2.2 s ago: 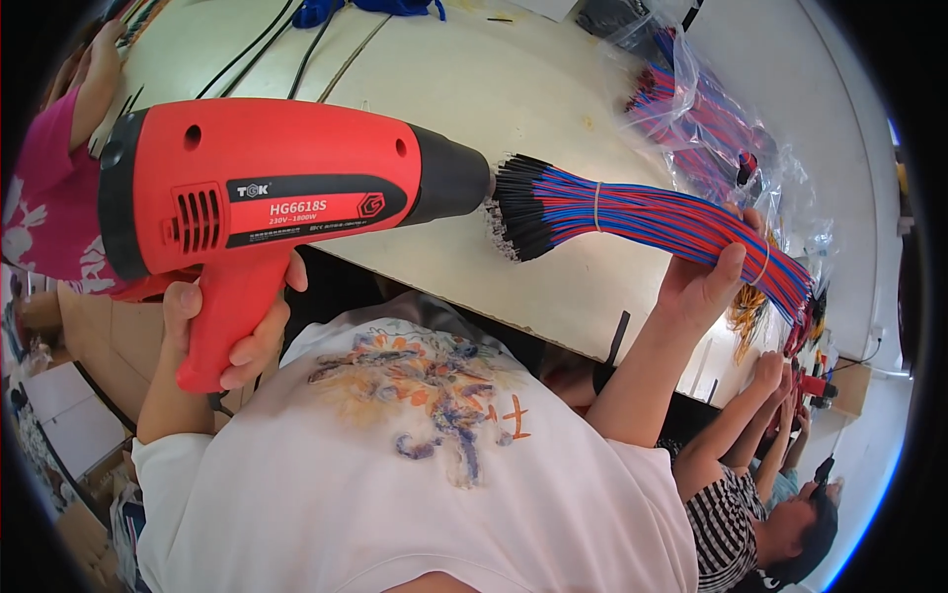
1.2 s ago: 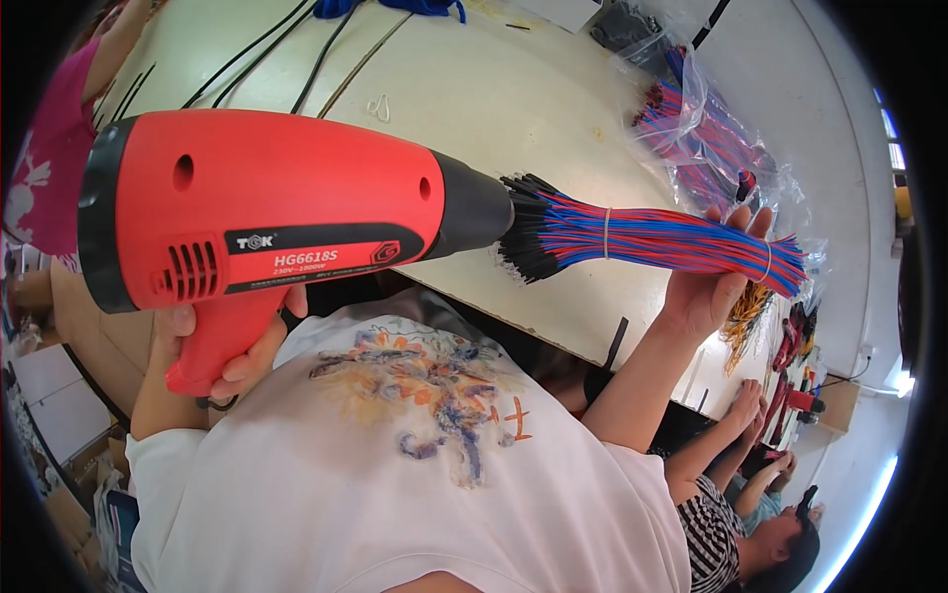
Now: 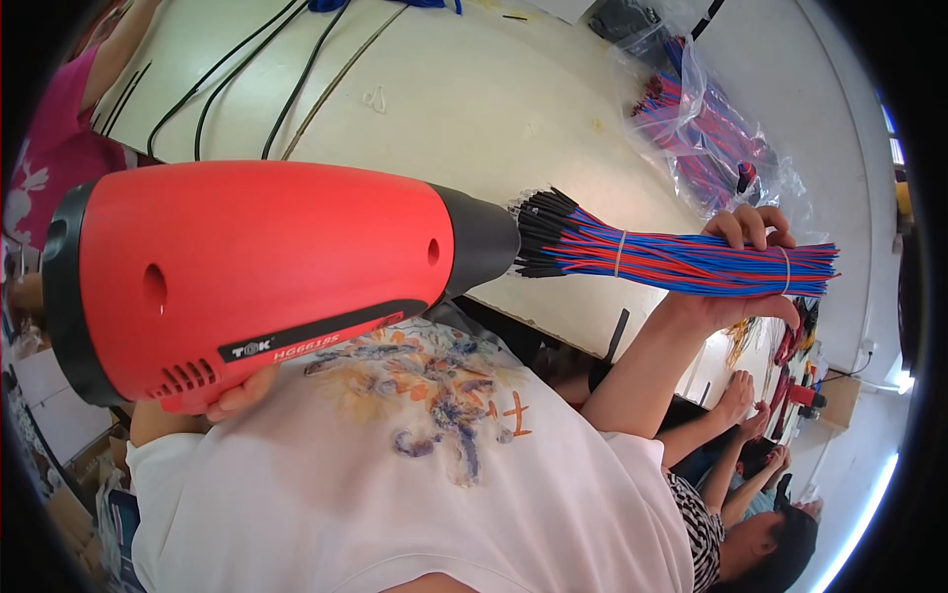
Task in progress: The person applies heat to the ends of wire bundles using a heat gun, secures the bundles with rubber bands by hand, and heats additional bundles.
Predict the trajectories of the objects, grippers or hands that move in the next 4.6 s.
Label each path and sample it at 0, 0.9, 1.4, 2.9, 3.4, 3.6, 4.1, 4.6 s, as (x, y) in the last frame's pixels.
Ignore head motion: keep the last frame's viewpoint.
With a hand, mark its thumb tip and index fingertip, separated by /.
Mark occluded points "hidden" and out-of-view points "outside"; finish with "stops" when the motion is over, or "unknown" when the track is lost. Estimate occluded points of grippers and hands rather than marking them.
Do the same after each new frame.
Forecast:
red heat gun: (267, 270) (296, 247) (296, 199) (304, 191) (289, 211) (290, 213) (316, 155) (335, 169)
red and blue wire bundle: (667, 261) (681, 272) (678, 275) (680, 285) (674, 278) (674, 280) (669, 274) (658, 258)
left hand: (183, 373)/(305, 343) (189, 359)/(322, 330) (192, 327)/(326, 305) (199, 317)/(321, 307) (177, 331)/(316, 330) (187, 339)/(317, 329) (202, 243)/(320, 264) (232, 240)/(330, 265)
right hand: (799, 338)/(792, 245) (790, 370)/(810, 252) (788, 369)/(809, 243) (807, 353)/(816, 245) (792, 356)/(810, 258) (786, 386)/(822, 280) (780, 360)/(803, 301) (768, 290)/(772, 262)

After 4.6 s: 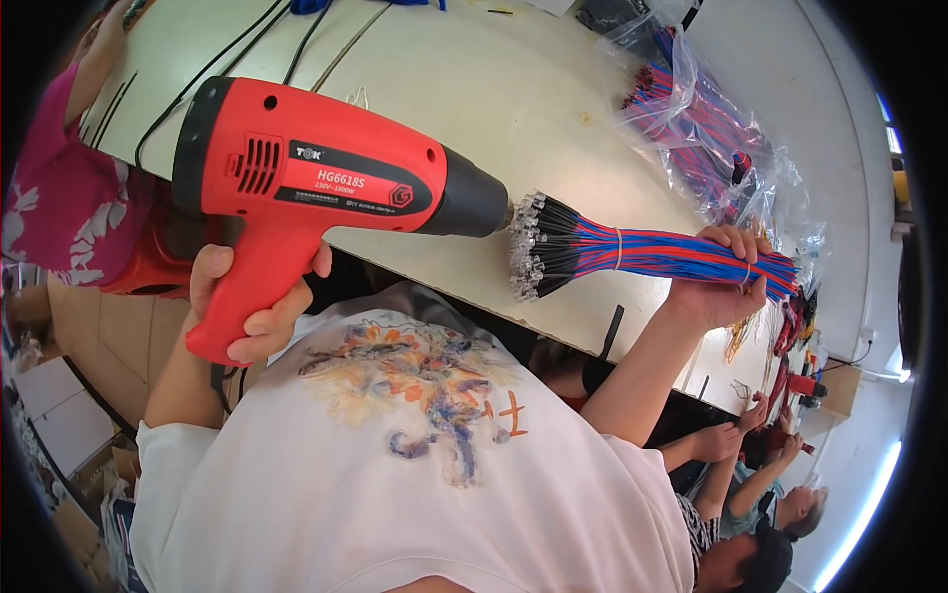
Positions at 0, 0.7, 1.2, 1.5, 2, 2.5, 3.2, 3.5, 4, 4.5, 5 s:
red heat gun: (318, 170) (311, 218) (320, 267) (318, 236) (321, 151) (342, 150) (308, 172) (327, 186) (355, 223) (335, 230) (359, 179)
red and blue wire bundle: (652, 252) (654, 242) (652, 222) (646, 219) (641, 244) (644, 243) (656, 256) (655, 288) (667, 276) (659, 234) (650, 247)
left hand: (219, 245)/(317, 267) (214, 322)/(336, 305) (221, 337)/(340, 317) (223, 344)/(346, 310) (217, 249)/(337, 256) (247, 232)/(346, 253) (209, 259)/(323, 273) (229, 276)/(337, 288) (257, 294)/(353, 320) (237, 336)/(359, 313) (261, 272)/(362, 275)
right hand: (765, 284)/(769, 254) (761, 256)/(754, 238) (750, 250)/(747, 217) (732, 241)/(727, 216) (734, 236)/(723, 221) (739, 250)/(736, 229) (759, 306)/(772, 278) (774, 316)/(783, 277) (785, 325)/(786, 297) (759, 293)/(744, 268) (745, 294)/(732, 272)

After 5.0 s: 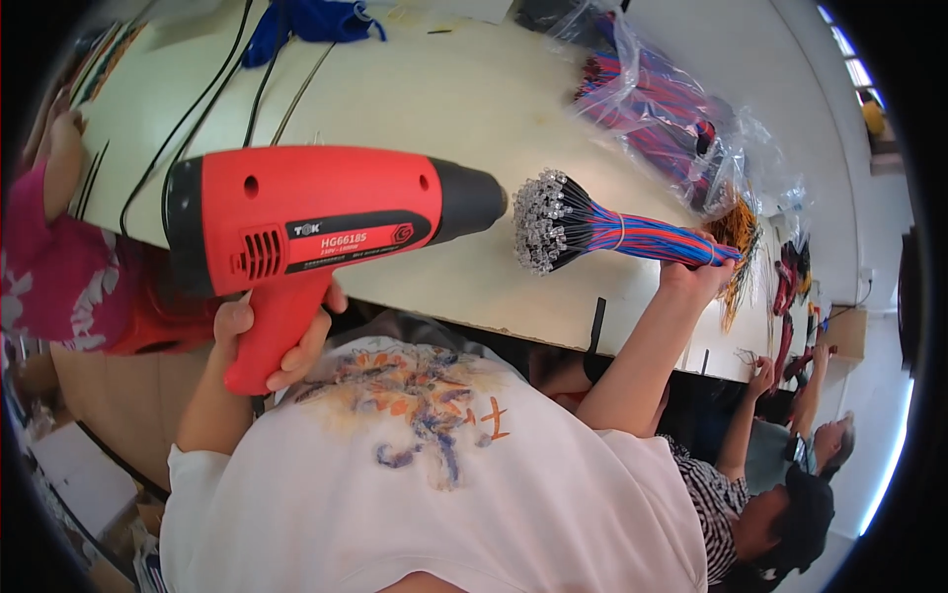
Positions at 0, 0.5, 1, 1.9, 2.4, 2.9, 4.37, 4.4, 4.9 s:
red heat gun: (318, 219) (250, 225) (233, 257) (230, 241) (238, 233) (214, 256) (214, 281) (212, 282) (222, 316)
red and blue wire bundle: (625, 233) (643, 226) stops
red and blue wire bundle: hidden hidden (659, 104) (633, 21) (673, 11) (708, 57) (626, 138) (626, 141) (531, 144)
left hand: (242, 319)/(338, 308) (204, 346)/(280, 309) (200, 369)/(267, 326) (191, 355)/(265, 315) (193, 347)/(270, 314) (179, 370)/(252, 327) (179, 395)/(252, 340) (177, 395)/(249, 341) (163, 383)/(260, 362)
right hand: (730, 261)/(713, 242) (736, 229)/(753, 219) (634, 134)/(637, 127) (640, 46)/(653, 33) (643, 33)/(653, 14) (817, 65)/(805, 46) (503, 175)/(516, 153) (509, 167)/(518, 145) (548, 195)/(533, 179)

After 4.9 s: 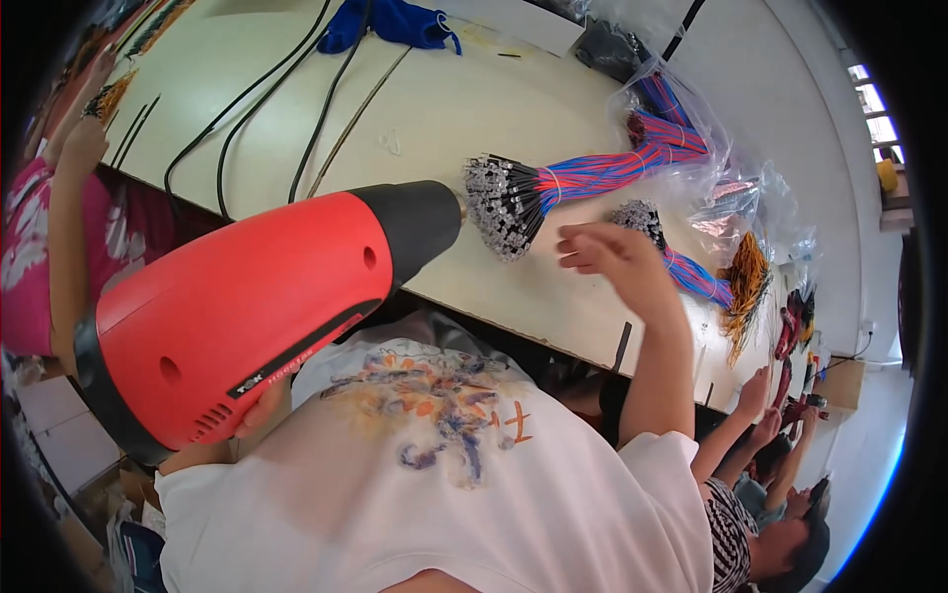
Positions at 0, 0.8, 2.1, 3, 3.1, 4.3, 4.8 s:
red heat gun: (259, 308) (276, 268) (273, 259) (272, 248) (274, 244) (251, 224) (267, 284)
red and blue wire bundle: (585, 178) (597, 159) (600, 209) (613, 213) (612, 211) (632, 212) (636, 223)
left hand: (189, 370)/(293, 358) (195, 393)/(311, 350) (187, 385)/(304, 341) (203, 404)/(324, 353) (206, 402)/(322, 352) (183, 364)/(295, 323) (197, 382)/(310, 373)
right hand: (593, 233)/(580, 212) (671, 173)/(643, 135) (699, 263)/(677, 203) (720, 256)/(715, 204) (722, 253)/(713, 200) (715, 247)/(714, 185) (714, 242)/(719, 198)

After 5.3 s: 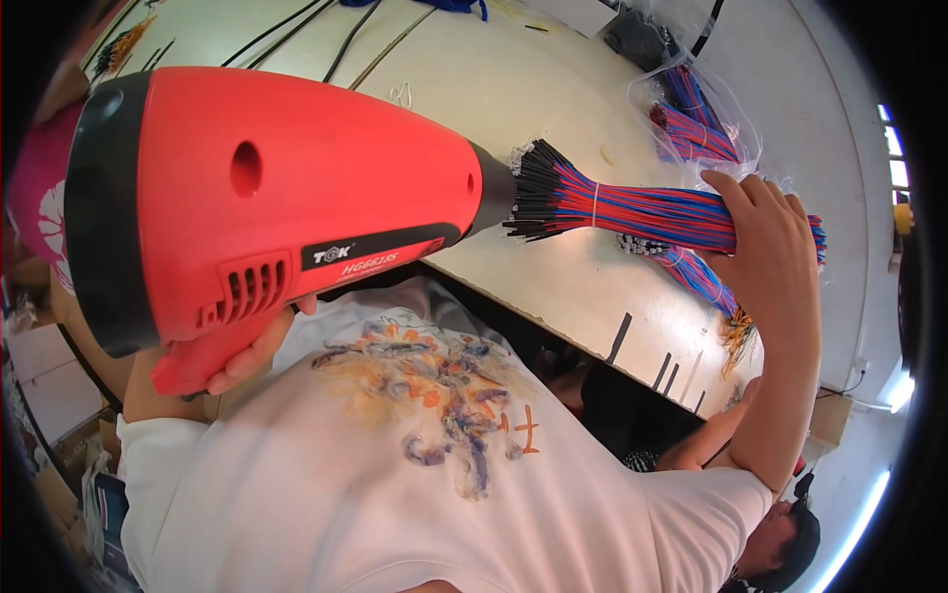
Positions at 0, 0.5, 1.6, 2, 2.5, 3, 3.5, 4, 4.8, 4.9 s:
red heat gun: (281, 196) (282, 205) (289, 185) (264, 199) (263, 216) (264, 237) (261, 187) (258, 174) (296, 124) (306, 116)
red and blue wire bundle: (652, 212) (642, 210) (647, 221) (642, 222) (646, 227) (645, 190) (647, 201) (641, 192) (627, 212) (627, 215)
left hand: (198, 234)/(308, 319) (184, 325)/(317, 318) (182, 322)/(316, 317) (199, 281)/(298, 319) (193, 315)/(299, 337) (167, 337)/(293, 318) (170, 312)/(294, 302) (140, 338)/(290, 295) (193, 215)/(304, 234) (209, 198)/(314, 221)
right hand: (717, 243)/(721, 180) (722, 250)/(731, 208) (713, 273)/(729, 224) (711, 272)/(727, 223) (717, 279)/(736, 235) (718, 245)/(736, 191) (726, 237)/(748, 207) (720, 238)/(733, 189) (695, 271)/(713, 228) (688, 277)/(705, 235)

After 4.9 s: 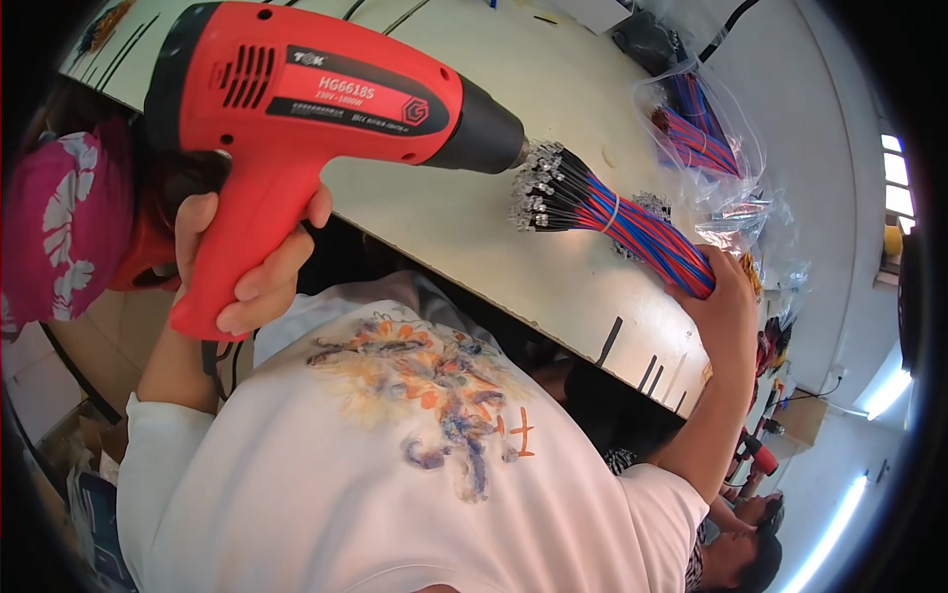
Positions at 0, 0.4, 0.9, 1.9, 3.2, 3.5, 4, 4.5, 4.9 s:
red heat gun: (314, 101) (334, 99) (307, 119) (315, 119) (274, 122) (316, 108) (309, 102) (264, 124) (308, 104)
red and blue wire bundle: (625, 222) (626, 223) (619, 228) (622, 247) (697, 205) (682, 220) (707, 210) stops
red and blue wire bundle: (696, 142) (696, 142) (696, 142) (696, 142) (696, 142) (696, 142) (696, 142) (687, 115) (727, 142)
clear plastic bag: (707, 151) (707, 151) (707, 151) (707, 151) (707, 151) (707, 151) (726, 138) (724, 150) (724, 150)
left hand: (201, 186)/(315, 215) (246, 164)/(343, 191) (199, 216)/(314, 241) (218, 194)/(314, 220) (176, 240)/(276, 234) (202, 233)/(311, 229) (207, 239)/(303, 227) (161, 290)/(273, 250) (193, 273)/(303, 248)
right hand: (681, 287)/(701, 248) (667, 293)/(686, 255) (664, 300)/(676, 258) (663, 316)/(672, 270) (713, 275)/(744, 254) (664, 287)/(713, 239) (708, 166)/(708, 151) (706, 130)/(705, 115) (730, 152)/(730, 128)

